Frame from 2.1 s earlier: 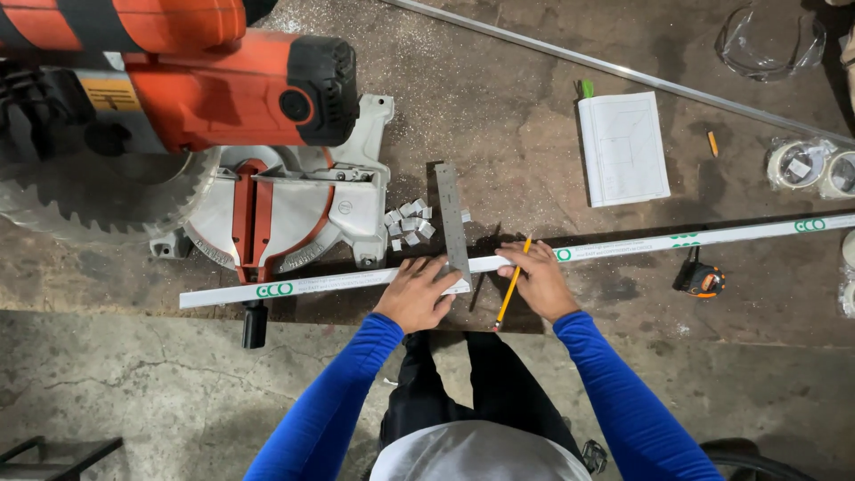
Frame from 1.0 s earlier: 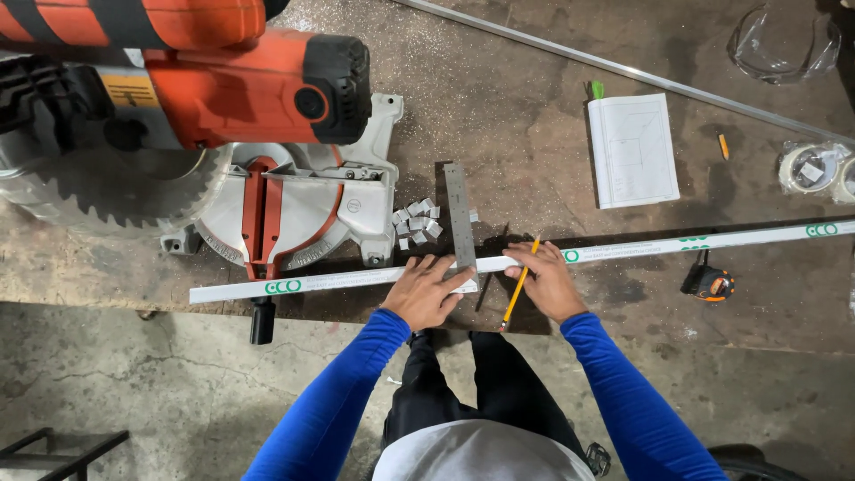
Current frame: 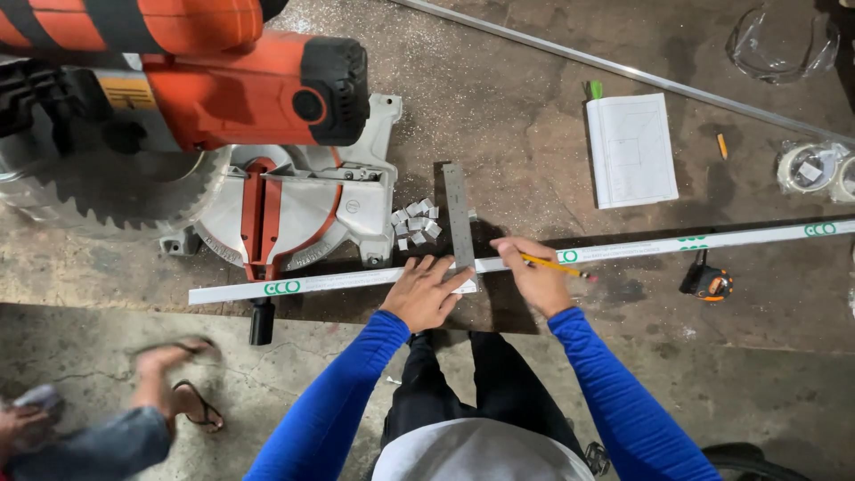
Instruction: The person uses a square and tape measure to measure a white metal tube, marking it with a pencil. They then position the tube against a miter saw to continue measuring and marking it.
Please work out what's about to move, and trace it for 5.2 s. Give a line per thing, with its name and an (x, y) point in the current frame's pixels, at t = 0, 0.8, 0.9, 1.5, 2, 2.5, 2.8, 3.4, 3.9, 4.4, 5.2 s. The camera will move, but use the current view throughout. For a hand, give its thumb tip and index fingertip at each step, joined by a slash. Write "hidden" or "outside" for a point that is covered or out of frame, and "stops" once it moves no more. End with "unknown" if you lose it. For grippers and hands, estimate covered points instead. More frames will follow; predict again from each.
long yellow pencil with eraser: (552, 266) (545, 257) (542, 257) (532, 259) (528, 261) (526, 264) (523, 265) (511, 283) (517, 271) (507, 283) (518, 277)
right hand: (501, 248)/(496, 242) (495, 262)/(492, 257) (494, 261)/(492, 257) (492, 257)/(492, 256) (490, 258)/(489, 257) (488, 259)/(488, 257) (486, 260)/(486, 257) (479, 271)/(479, 264) (486, 261)/(486, 251) (481, 271)/(481, 262) (481, 264)/(482, 253)

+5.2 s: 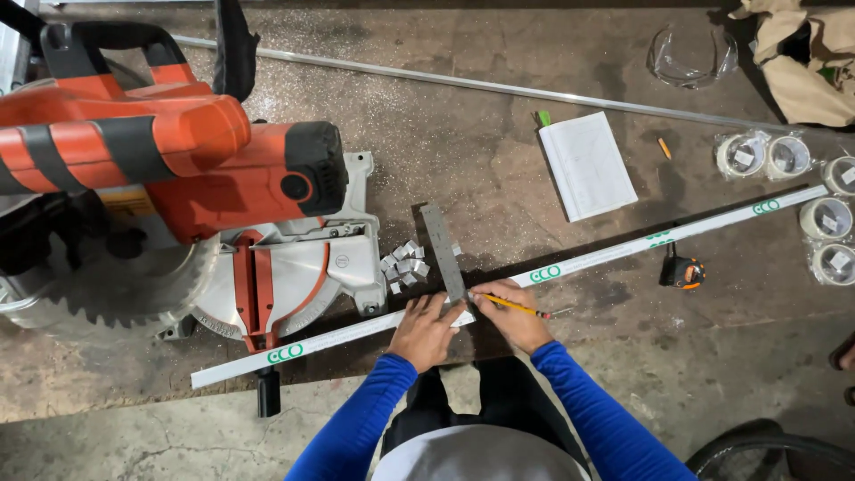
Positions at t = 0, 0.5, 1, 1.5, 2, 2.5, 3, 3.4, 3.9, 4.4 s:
steel try square: (446, 263) (447, 261) (446, 262) (448, 261) (446, 262) (445, 258) (440, 260) (551, 283) (670, 165) (625, 164)
long yellow pencil with eraser: (513, 306) (521, 315) (512, 309) (513, 321) (515, 303) (521, 333) (563, 374) (596, 365) (715, 195) (701, 276)
left hand: (451, 332)/(461, 302) (452, 330)/(463, 300) (454, 331)/(462, 302) (455, 332)/(464, 302) (454, 331)/(463, 303) (454, 329)/(465, 299) (455, 317)/(446, 290) (543, 366)/(545, 341) (531, 341)/(522, 331) (528, 352)/(518, 343)
right hand: (477, 300)/(475, 290) (487, 311)/(484, 302) (478, 298)/(478, 288) (483, 311)/(483, 303) (480, 297)/(479, 286) (496, 326)/(493, 319) (533, 343)/(517, 335) (558, 334)/(551, 343) (699, 198)/(695, 195) (669, 265)/(695, 254)

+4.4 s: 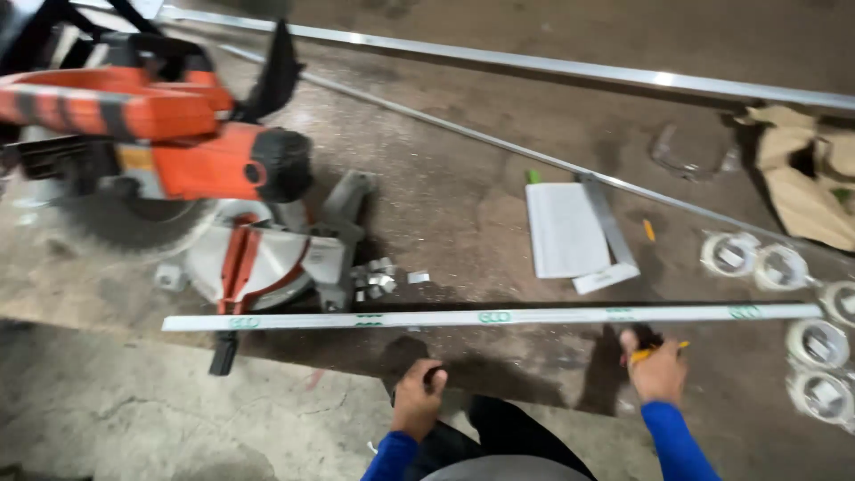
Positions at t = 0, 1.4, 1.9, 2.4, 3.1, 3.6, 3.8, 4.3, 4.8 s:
white metal tube with green logos: (492, 318) (492, 318) (492, 318) (479, 314) (475, 309) (474, 306) (475, 305) (483, 310) (481, 314)
long yellow pencil with eraser: (657, 351) (353, 370) (488, 321) (478, 320) (479, 316) (475, 315) (475, 314) (470, 316) (472, 322)
black and orange tape measure: (645, 343) (324, 369) (468, 322) (470, 317) (466, 312) stops
left hand: (443, 372)/(438, 363) (318, 361)/(317, 361) (170, 308)/(166, 323) (170, 320)/(174, 323) (167, 314)/(178, 309) (165, 319)/(175, 310) (167, 319)/(176, 310) (333, 346)/(328, 331) (395, 350)/(389, 313)
right hand: (624, 331)/(658, 328) (320, 371)/(343, 360) (470, 321)/(496, 318) (458, 315)/(486, 311) (456, 311)/(482, 309) stops

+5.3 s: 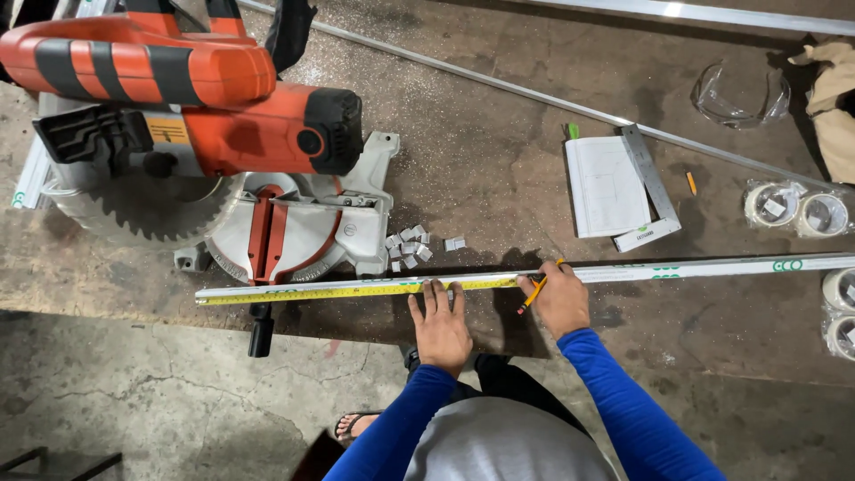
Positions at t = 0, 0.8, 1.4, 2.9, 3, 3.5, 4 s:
white metal tube with green logos: (537, 275) (516, 291) (528, 286) (520, 280) stops
left hand: (461, 326)/(452, 282) (199, 292)/(190, 289) (197, 298)/(203, 296) (202, 299)/(203, 297) (202, 299)/(204, 297) (212, 304)/(195, 305) (456, 315)/(448, 284)

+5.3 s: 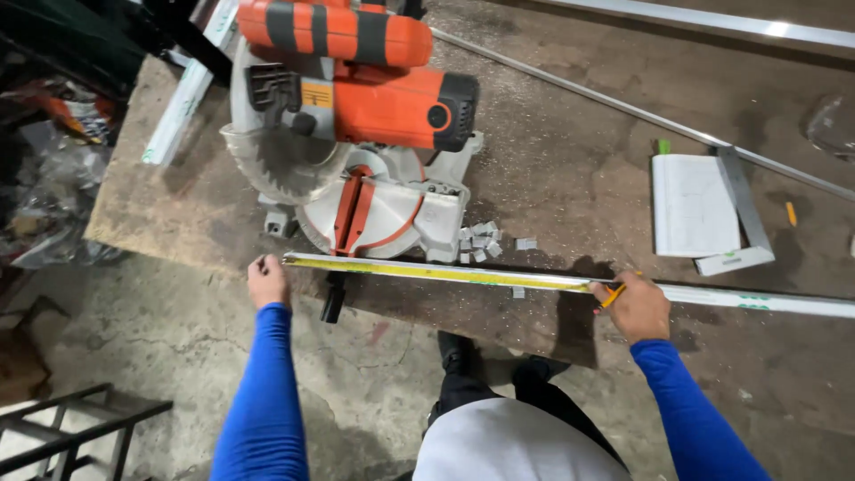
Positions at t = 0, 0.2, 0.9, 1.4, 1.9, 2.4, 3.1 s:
left hand: (271, 254)/(270, 256) (282, 256)/(286, 257) (270, 267)/(269, 271) (523, 303)/(522, 274) (521, 302)/(524, 271) stops

